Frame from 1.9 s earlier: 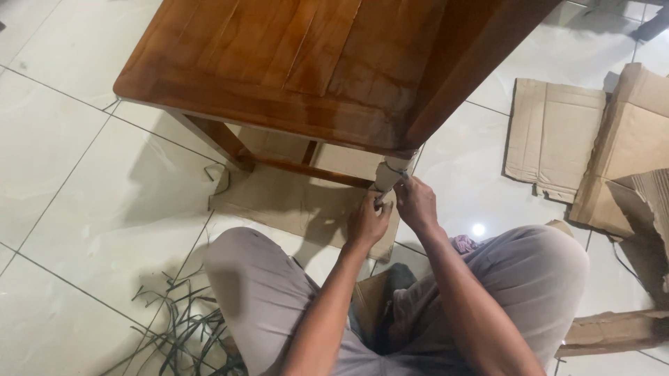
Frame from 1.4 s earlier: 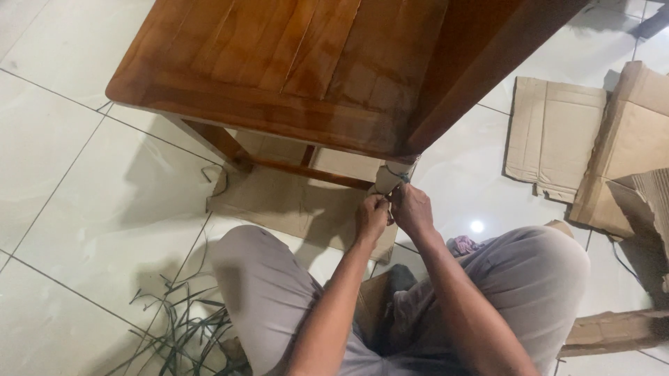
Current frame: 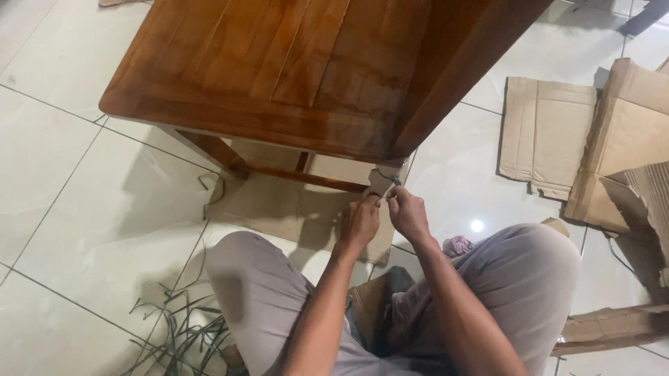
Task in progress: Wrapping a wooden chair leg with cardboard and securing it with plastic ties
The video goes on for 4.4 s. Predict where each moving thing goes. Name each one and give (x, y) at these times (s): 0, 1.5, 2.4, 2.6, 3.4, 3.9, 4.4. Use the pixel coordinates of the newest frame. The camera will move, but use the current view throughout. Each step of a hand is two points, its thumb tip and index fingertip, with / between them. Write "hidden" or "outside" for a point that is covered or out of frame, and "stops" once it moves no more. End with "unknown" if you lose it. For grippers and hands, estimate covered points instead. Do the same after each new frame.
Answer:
left hand: (374, 206)/(380, 206) (383, 220)/(385, 211) (379, 211)/(377, 210) (378, 209)/(379, 211) (380, 206)/(379, 212) (376, 206)/(376, 211) (375, 213)/(378, 214)
right hand: (393, 201)/(388, 200) (380, 211)/(383, 206) (382, 210)/(379, 206) (382, 210)/(380, 206) (385, 207)/(386, 206) (379, 212)/(377, 207) (380, 211)/(377, 207)

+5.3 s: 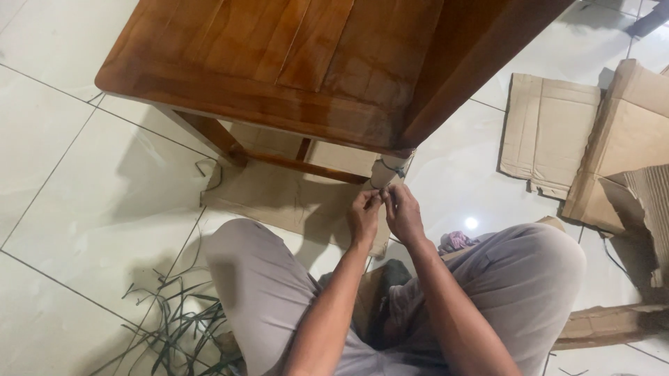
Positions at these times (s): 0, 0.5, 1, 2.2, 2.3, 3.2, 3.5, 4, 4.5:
left hand: (378, 199)/(381, 194) (379, 198)/(381, 194) (377, 197)/(379, 193) (374, 195)/(371, 194) (373, 196)/(372, 194) (372, 190)/(371, 192) (375, 192)/(373, 193) (380, 191)/(377, 193) (365, 203)/(365, 202)
right hand: (384, 194)/(385, 196) (386, 193)/(385, 197) (385, 193)/(384, 198) (400, 189)/(400, 194) (400, 190)/(400, 195) (394, 197)/(393, 204) (396, 200)/(395, 206) (387, 207)/(387, 212) (380, 218)/(380, 221)

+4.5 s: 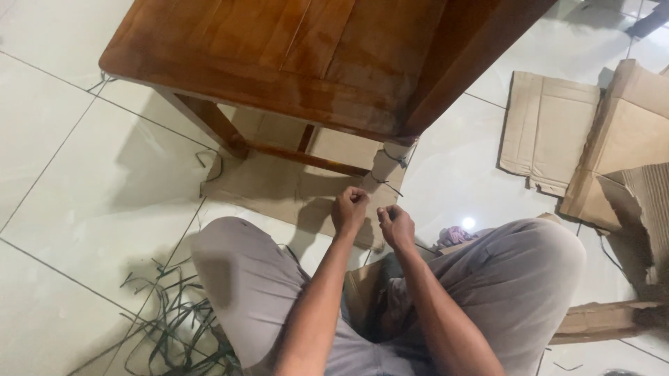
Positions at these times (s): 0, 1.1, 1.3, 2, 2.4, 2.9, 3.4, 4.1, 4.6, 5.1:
black plastic tie: hidden hidden hidden (241, 264) (240, 251) (304, 228) (330, 231) (362, 216) (404, 198) (352, 172)
bent black plastic tie: hidden hidden hidden hidden (245, 249) (306, 222) (327, 228) (306, 238) stops
left hand: (367, 197)/(366, 196) (288, 277)/(279, 263) (286, 273)/(284, 271) (244, 263)/(243, 264) (267, 242)/(268, 235) (321, 270)/(322, 271) (340, 282)/(340, 277) (357, 292)/(351, 280) (355, 228)/(348, 212) (363, 204)/(359, 199)
right hand: (381, 212)/(381, 215) (312, 264)/(314, 261) (305, 265)/(309, 262) (305, 266)/(308, 262) (291, 253)/(293, 256) (317, 230)/(315, 231) (333, 236)/(336, 232) (364, 217)/(368, 210) (406, 212)/(415, 208) (376, 190)/(378, 186)

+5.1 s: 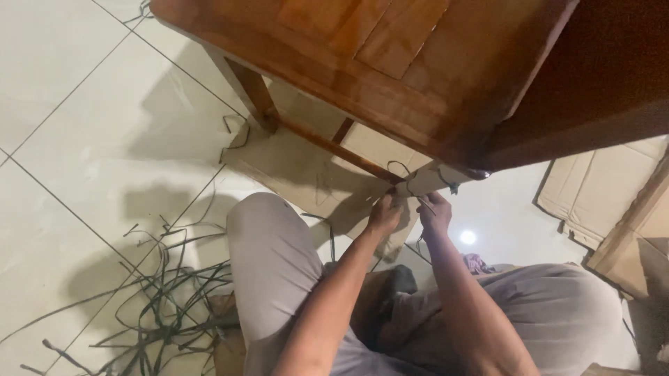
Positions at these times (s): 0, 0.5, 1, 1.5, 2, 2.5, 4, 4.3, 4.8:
black plastic tie: (399, 169) (393, 182) (391, 183) (399, 194) (406, 203) (405, 202) (404, 200) stops
left hand: (405, 205)/(399, 199) (394, 187)/(393, 162) (393, 183)/(391, 185) (407, 201)/(404, 201) (410, 210)/(407, 209) (407, 213)/(405, 211) stops
right hand: (421, 194)/(423, 190) (416, 179)/(418, 180) (414, 182)/(415, 186) (423, 204)/(419, 204) (403, 223)/(399, 225) (419, 214)/(417, 209) (413, 229)/(411, 228) (412, 227)/(411, 226) (417, 213)/(417, 208)

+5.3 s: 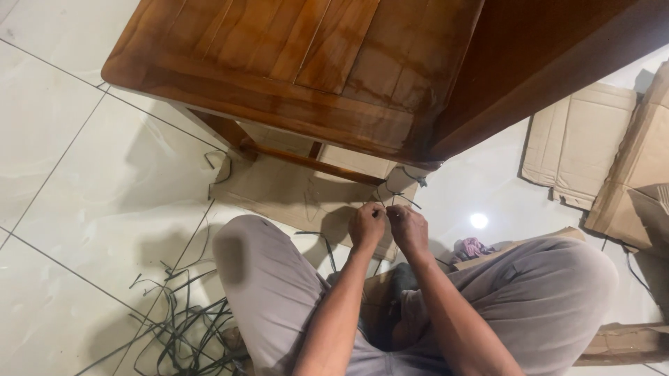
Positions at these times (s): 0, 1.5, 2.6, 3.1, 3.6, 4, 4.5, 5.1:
right hand: (389, 212)/(386, 211) (390, 212)/(391, 208) (402, 202)/(403, 205) (404, 205)/(403, 207) (395, 209)/(394, 211) (385, 219)/(386, 224) (387, 207)/(391, 206) (389, 207)/(387, 205)

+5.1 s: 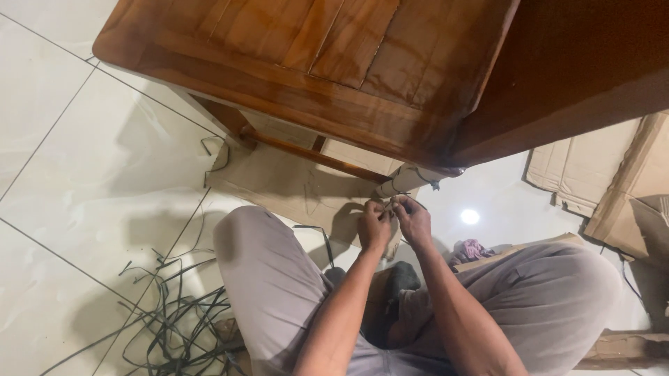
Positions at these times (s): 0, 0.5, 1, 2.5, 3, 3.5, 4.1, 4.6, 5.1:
left hand: (387, 212)/(383, 209) (386, 211)/(387, 210) (389, 202)/(389, 204) (391, 209)/(390, 203) (387, 203)/(386, 203) stops

